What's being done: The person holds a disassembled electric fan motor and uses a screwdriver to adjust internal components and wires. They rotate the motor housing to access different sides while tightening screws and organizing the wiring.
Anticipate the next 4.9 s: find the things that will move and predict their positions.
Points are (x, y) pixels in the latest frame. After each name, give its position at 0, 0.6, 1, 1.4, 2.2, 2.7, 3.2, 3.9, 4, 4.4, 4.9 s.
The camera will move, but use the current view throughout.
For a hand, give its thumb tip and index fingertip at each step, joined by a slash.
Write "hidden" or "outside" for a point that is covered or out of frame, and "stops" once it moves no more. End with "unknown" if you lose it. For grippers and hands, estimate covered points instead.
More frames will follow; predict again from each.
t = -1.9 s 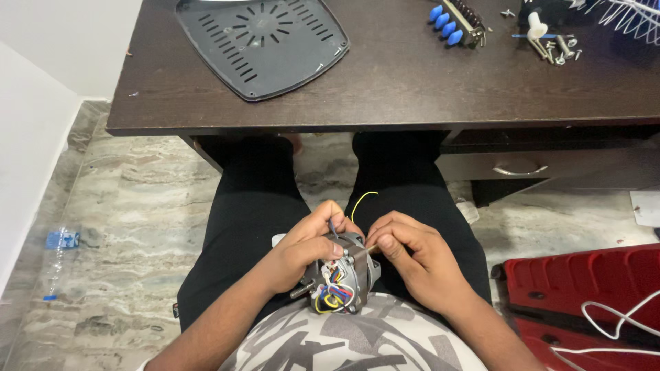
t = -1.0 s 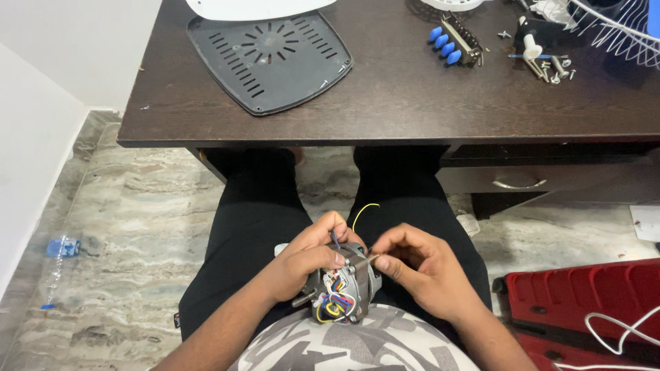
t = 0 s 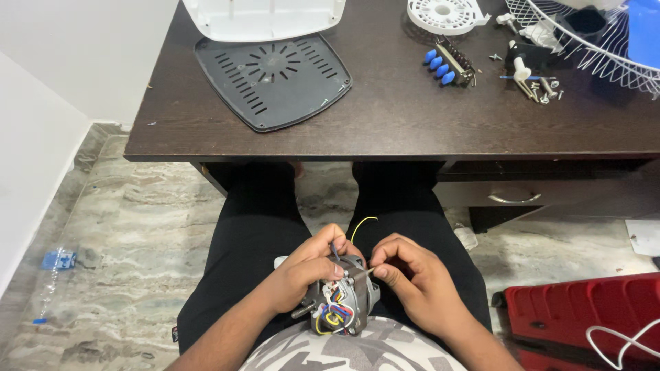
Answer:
right hand: (375, 271)/(379, 268) (374, 274)/(378, 269) (376, 270)/(376, 267) (377, 273)/(375, 265) (372, 278)/(375, 272) (376, 272)/(373, 266) (371, 277)/(377, 271) (387, 247)/(377, 265) (389, 247)/(379, 267) (375, 281)/(376, 272) (376, 267)/(370, 271)

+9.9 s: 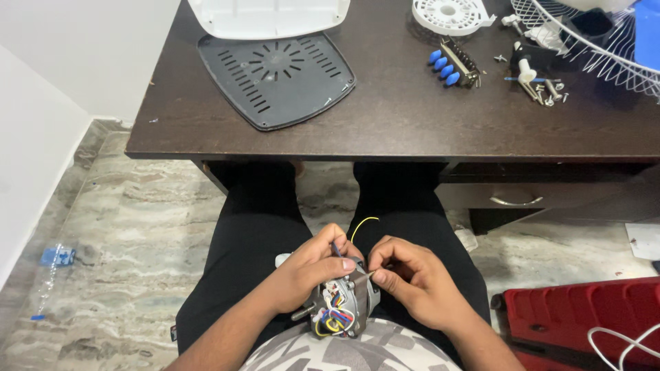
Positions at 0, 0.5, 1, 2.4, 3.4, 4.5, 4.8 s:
right hand: (372, 276)/(376, 274) (374, 279)/(376, 274) (380, 267)/(376, 257) (372, 265)/(375, 273) (371, 280)/(375, 275) (375, 271)/(382, 286) (372, 271)/(377, 284)

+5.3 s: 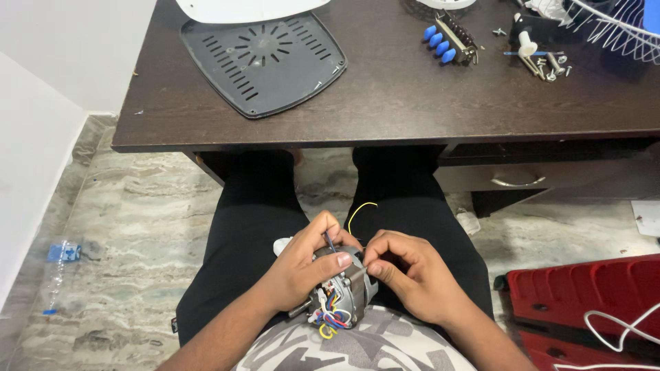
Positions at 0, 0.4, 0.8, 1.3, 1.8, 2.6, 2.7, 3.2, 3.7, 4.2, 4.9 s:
grey metal fan motor with wires: (342, 288) (339, 290) (346, 287) (345, 292) (350, 280) (377, 239) (379, 233) (353, 234) (329, 224) stops
small blue screwdriver: (330, 242) (324, 247) (334, 248) (345, 247) (425, 200) hidden hidden hidden (386, 235) (377, 235) (370, 240)
left hand: (346, 256)/(332, 245) (342, 265)/(326, 246) (358, 296)/(341, 253) (348, 295)/(364, 245) (361, 285)/(367, 236) (332, 275)/(314, 247) (286, 238)/(262, 196) (349, 223)/(363, 219) (326, 209)/(341, 212) (334, 218)/(338, 210) (331, 219)/(334, 211)
right hand: (367, 267)/(371, 268) (413, 231)/(411, 217) (405, 249)/(389, 228) (365, 270)/(338, 258) (425, 212)/(416, 209) (387, 274)/(387, 214) (378, 265)/(396, 207) (339, 278)/(372, 199) (397, 223)/(381, 203) (385, 234)/(379, 219) (379, 239)/(375, 218)

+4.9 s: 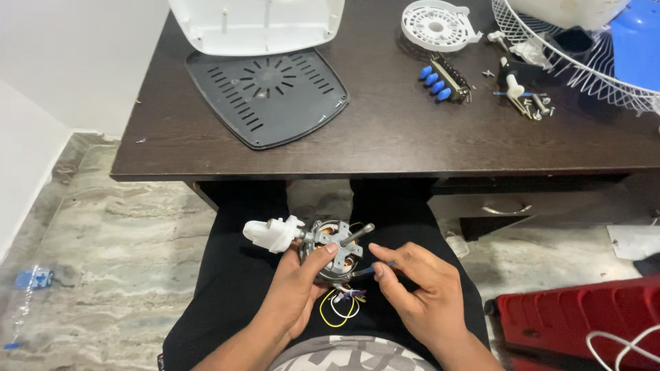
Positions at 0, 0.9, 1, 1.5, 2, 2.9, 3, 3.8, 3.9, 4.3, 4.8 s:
grey metal fan motor with wires: (331, 251) (317, 255) (312, 252) (314, 250) (309, 246) (422, 117) (427, 110) (428, 101) (422, 97) (423, 93) (410, 96)
small blue screwdriver: (369, 270) (356, 280) (355, 281) (348, 286) (344, 286) hidden hidden hidden hidden (458, 127) (456, 134)
left hand: (330, 247)/(331, 238) (332, 253)/(322, 235) (328, 252)/(316, 231) (337, 259)/(324, 246) (318, 239)/(309, 221) (419, 87)/(397, 87) (427, 73)/(406, 81) (389, 79)/(382, 82) (405, 83)/(393, 75) (444, 73)/(433, 59) (422, 78)/(430, 46)
right hand: (378, 269)/(374, 248) (384, 313)/(355, 280) (378, 310)/(355, 278) (360, 280)/(352, 287) (356, 295)/(352, 290) (404, 161)/(470, 97) (408, 154)/(473, 89) (412, 141)/(450, 89) (402, 137)/(463, 88) (430, 144)/(463, 99) (469, 136)/(456, 114)

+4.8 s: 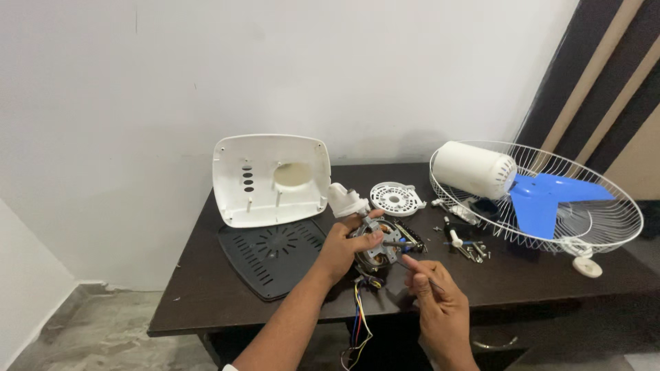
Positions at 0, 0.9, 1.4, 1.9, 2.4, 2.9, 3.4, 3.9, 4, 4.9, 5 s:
grey metal fan motor with wires: (373, 245) (374, 247) (376, 245) (380, 247) (380, 249) (384, 251) (378, 246) (384, 249) (385, 250) stops
small blue screwdriver: (409, 270) (409, 280) (398, 282) (394, 277) (400, 282) (409, 279) (397, 274) (401, 274) (404, 276) (408, 285) (407, 286)
left hand: (379, 235)/(382, 214) (386, 236)/(381, 211) (389, 238)/(382, 211) (393, 244)/(386, 214) (394, 244)/(385, 216) (397, 248)/(388, 221) (390, 235)/(383, 218) (391, 233)/(383, 223) (392, 235)/(383, 222) (402, 243)/(391, 223) (402, 244)/(391, 223)
right hand: (415, 272)/(405, 256) (400, 280)/(397, 271) (400, 286)/(397, 277) (404, 284)/(398, 277) (405, 284)/(400, 279) (407, 284)/(409, 265) (409, 287)/(408, 274) (417, 288)/(408, 274) (421, 286)/(411, 274) (420, 292)/(419, 282) (417, 291)/(417, 287)

